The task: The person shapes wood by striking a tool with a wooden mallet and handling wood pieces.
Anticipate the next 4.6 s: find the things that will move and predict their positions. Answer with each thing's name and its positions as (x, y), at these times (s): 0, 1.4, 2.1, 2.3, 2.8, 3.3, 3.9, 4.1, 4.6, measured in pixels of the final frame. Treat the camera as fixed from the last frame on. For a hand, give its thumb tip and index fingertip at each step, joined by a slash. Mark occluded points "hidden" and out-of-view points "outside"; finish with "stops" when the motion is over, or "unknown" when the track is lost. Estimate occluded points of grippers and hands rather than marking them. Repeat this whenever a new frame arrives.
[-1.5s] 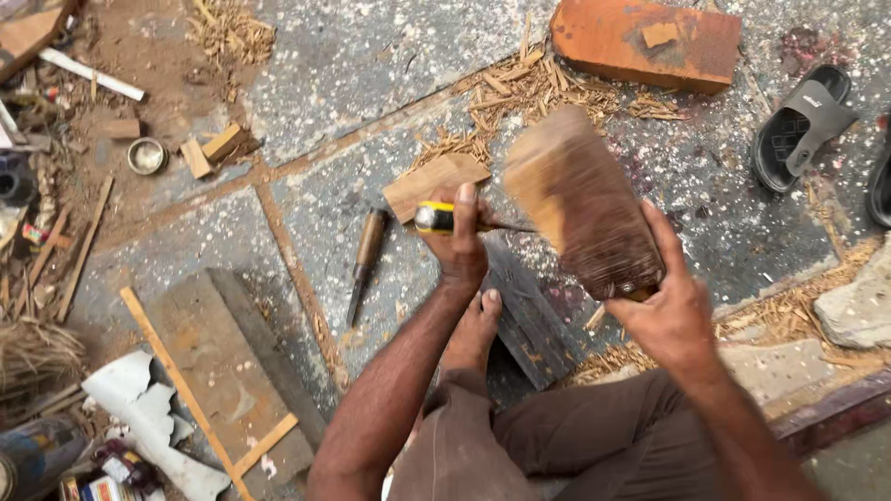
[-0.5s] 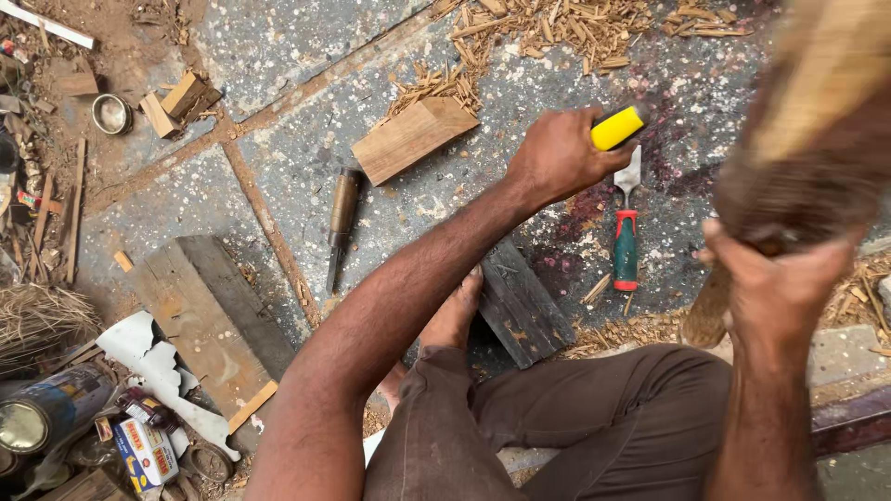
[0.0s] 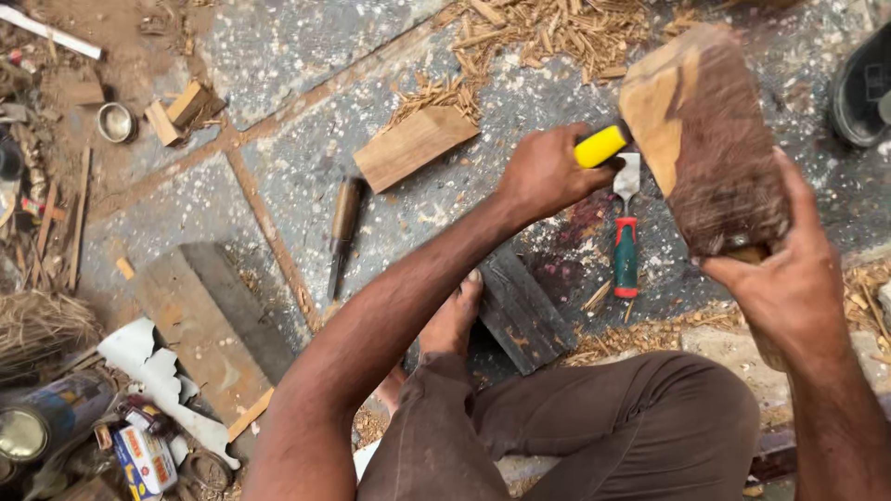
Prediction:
wooden mallet: (713, 167) (668, 240) (428, 338) (501, 225) (568, 236) (574, 236) (574, 236) (575, 221) (580, 232)
wide chisel with yellow and black handle: (596, 149) (483, 237) (427, 213) (413, 206) (421, 203) (367, 255) stops
chisel with green and red handle: (626, 231) (626, 231) (626, 231) (626, 231) (626, 231) (626, 231) (487, 187) (484, 175) (539, 180)
left hand: (620, 168)/(597, 146) (508, 241)/(480, 247) (485, 239)/(469, 239) (431, 185)/(429, 194) (450, 211)/(412, 216) (471, 215)/(443, 181) (524, 211)/(501, 180) (533, 174)/(527, 153) (573, 190)/(573, 171)
right hand: (706, 266)/(790, 161) (616, 325)/(658, 274) (583, 313)/(588, 242) (583, 295)/(625, 189) (563, 276)/(598, 225) (630, 235)/(659, 220) (598, 262)/(632, 224) (572, 279)/(615, 217) (572, 266)/(603, 220)

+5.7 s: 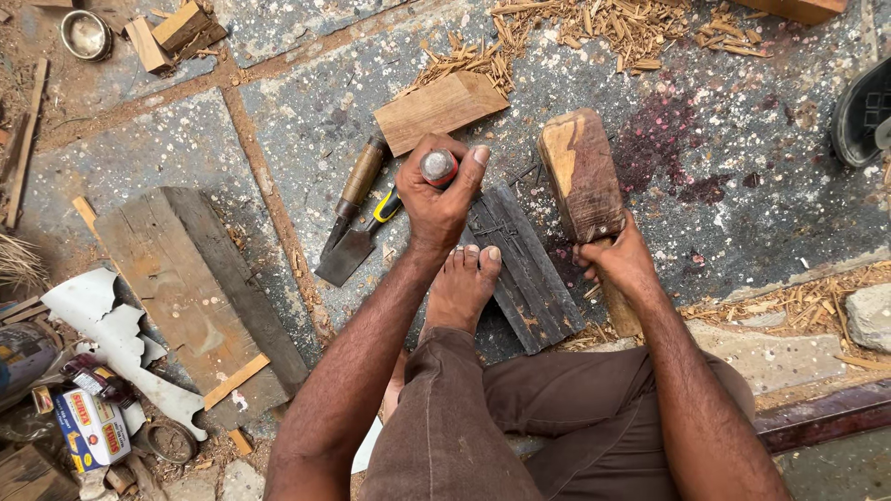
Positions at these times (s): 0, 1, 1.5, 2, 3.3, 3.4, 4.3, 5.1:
wooden mallet: (588, 198) (466, 247) (559, 178) (480, 243) (503, 255) (523, 272) (540, 254) (559, 187)
chisel with green and red handle: (440, 170) (439, 200) (439, 212) hidden hidden hidden hidden hidden
left hand: (480, 150)/(469, 164) (491, 192)/(487, 163) (480, 190)/(477, 182) (502, 200)/(503, 186) (502, 204)/(502, 188) (498, 204)/(498, 187) (504, 219)/(498, 197) (509, 218)/(498, 189)
right hand: (582, 249)/(621, 207) (565, 260)/(623, 190) (602, 280)/(713, 149) (557, 296)/(606, 186) (586, 302)/(626, 211) (596, 263)/(569, 196) (603, 253)/(593, 192) (614, 296)/(752, 160)

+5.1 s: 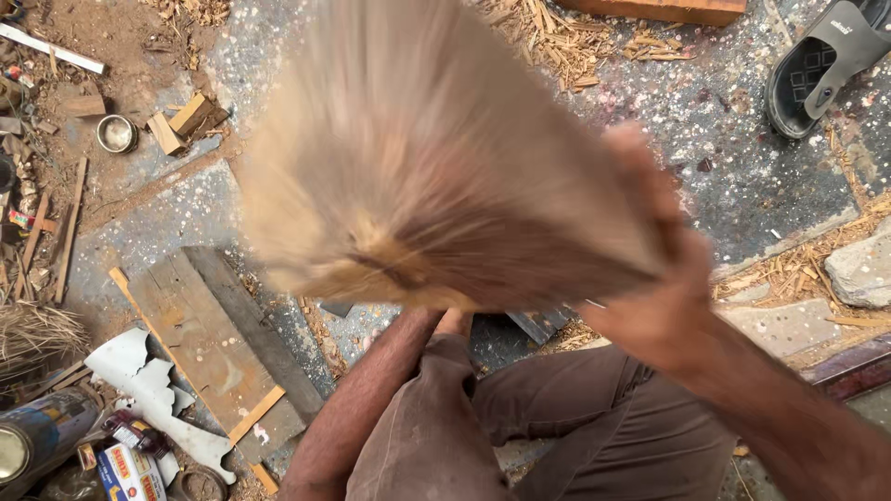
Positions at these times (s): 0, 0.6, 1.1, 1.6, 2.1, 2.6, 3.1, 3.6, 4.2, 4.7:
wooden mallet: (445, 167) (575, 181) (651, 137) (689, 100) (624, 109) (601, 123) (658, 110) (650, 102) (594, 97) (655, 85)
chisel with green and red handle: hidden (458, 186) (533, 142) (540, 137) (539, 141) (533, 148) (518, 131) (520, 132) (504, 132) (503, 122)
left hand: (491, 234)/(478, 211) (500, 178)/(485, 136) (567, 154)/(547, 152) (564, 154)/(546, 148) (562, 155)/(546, 146) (553, 163)/(538, 150) (540, 146)/(525, 140) (539, 146)/(524, 139) (529, 139)/(513, 129) (527, 132)/(508, 120)
right hand: (553, 268)/(605, 136) (594, 281)/(658, 169) (618, 245)/(670, 175) (629, 142)/(681, 97) (624, 187)/(666, 117) (630, 189)/(664, 105) (624, 169)/(672, 102) (603, 156)/(629, 129) (621, 169)/(651, 70) (611, 142)/(681, 56)

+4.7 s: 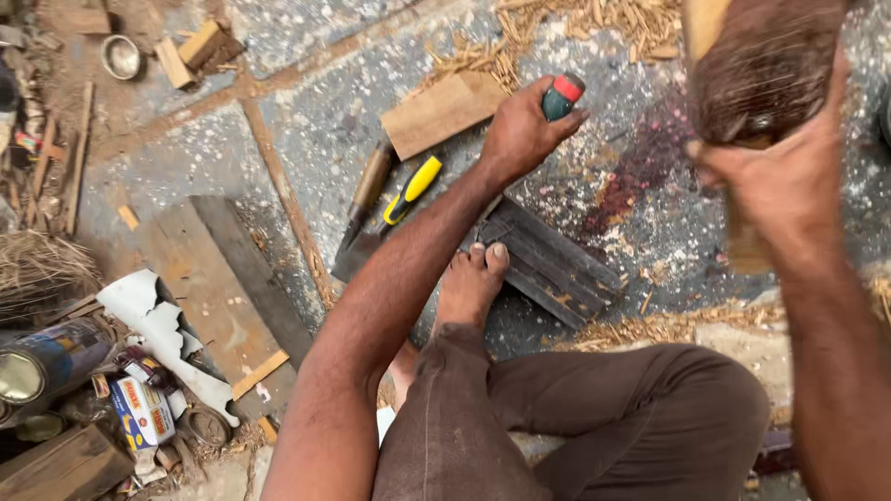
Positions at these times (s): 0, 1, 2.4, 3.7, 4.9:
wooden mallet: (763, 86) (676, 93) (595, 91) (660, 192) (616, 276)
chisel with green and red handle: (557, 102) (504, 106) (523, 133) (497, 192) (572, 161)
left hand: (585, 117)/(564, 98) (542, 107)/(526, 102) (555, 135)/(537, 115) (518, 212)/(486, 186) (621, 189)/(582, 178)
right hand: (688, 153)/(809, 49) (658, 197)/(749, 63) (650, 180)/(669, 73) (636, 255)/(685, 188) (601, 317)/(640, 269)

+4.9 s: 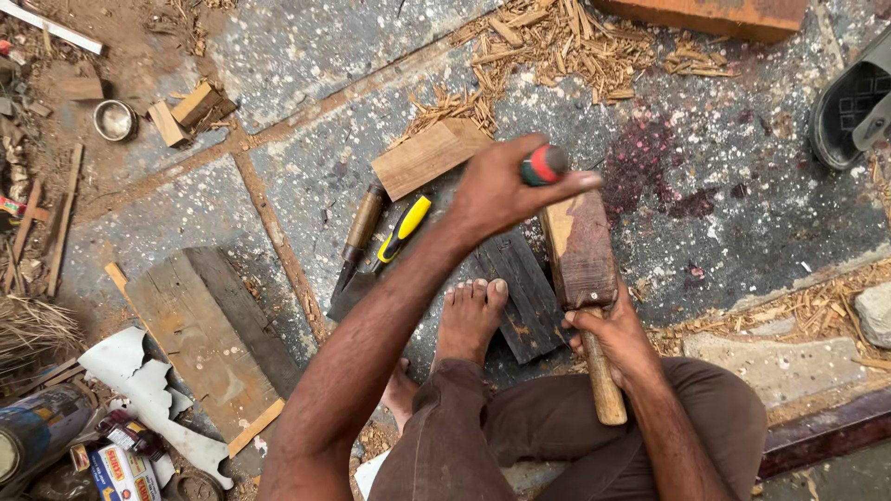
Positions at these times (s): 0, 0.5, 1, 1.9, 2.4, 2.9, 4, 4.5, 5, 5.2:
wooden mallet: (585, 276) (626, 247) (698, 224) (791, 142) (677, 123) (651, 143) (630, 231) (540, 66) (354, 84) (400, 48)
chisel with green and red handle: (537, 168) (596, 171) (595, 166) (591, 155) (587, 141) (569, 155) (381, 192) (386, 177) (418, 172) (416, 164)
left hand: (582, 189)/(547, 184) (632, 195)/(607, 174) (627, 188)/(596, 181) (618, 171)/(601, 153) (613, 164)/(599, 143) (591, 165)/(576, 142) (371, 152)/(376, 173) (373, 129)/(386, 149) (404, 127)/(413, 153) (415, 121)/(420, 147)
right hand: (575, 314)/(605, 268) (597, 292)/(628, 260) (647, 271)/(686, 240) (713, 198)/(819, 145) (683, 225)/(761, 126) (681, 236)/(733, 118) (612, 288)/(645, 241) (512, 120)/(506, 16) (454, 114)/(395, 24) (472, 107)/(448, 33)

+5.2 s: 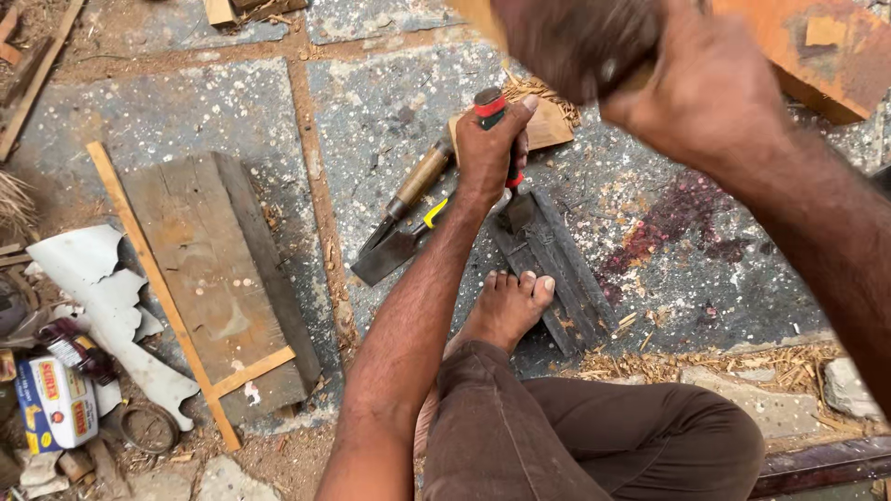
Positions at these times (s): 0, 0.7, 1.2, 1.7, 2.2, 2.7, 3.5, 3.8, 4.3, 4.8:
wooden mallet: (571, 42) (544, 92) (548, 94) (558, 100) (584, 104) (696, 158) (653, 298) (757, 268) (805, 217) (848, 218)
chisel with green and red handle: (505, 156) (518, 189) (526, 190) (532, 193) (537, 195) (551, 160) (684, 195) (682, 203) (657, 211) (661, 202)
left hand: (522, 114)/(516, 141) (536, 145)/(527, 164) (544, 139)/(537, 154) (553, 144)/(548, 158) (558, 155)/(553, 168) (601, 150)/(575, 154) (717, 218)/(682, 213) (704, 229)/(682, 222) (672, 234)/(666, 224) (677, 226)/(655, 218)
right hand: (621, 128)/(629, 48) (656, 138)/(659, 80) (666, 138)/(630, 50) (657, 130)/(626, 56) (687, 155)/(657, 52) (693, 258)/(757, 174) (628, 317)/(644, 299) (700, 312)/(729, 289) (759, 299)/(839, 240) (757, 284)/(862, 205)

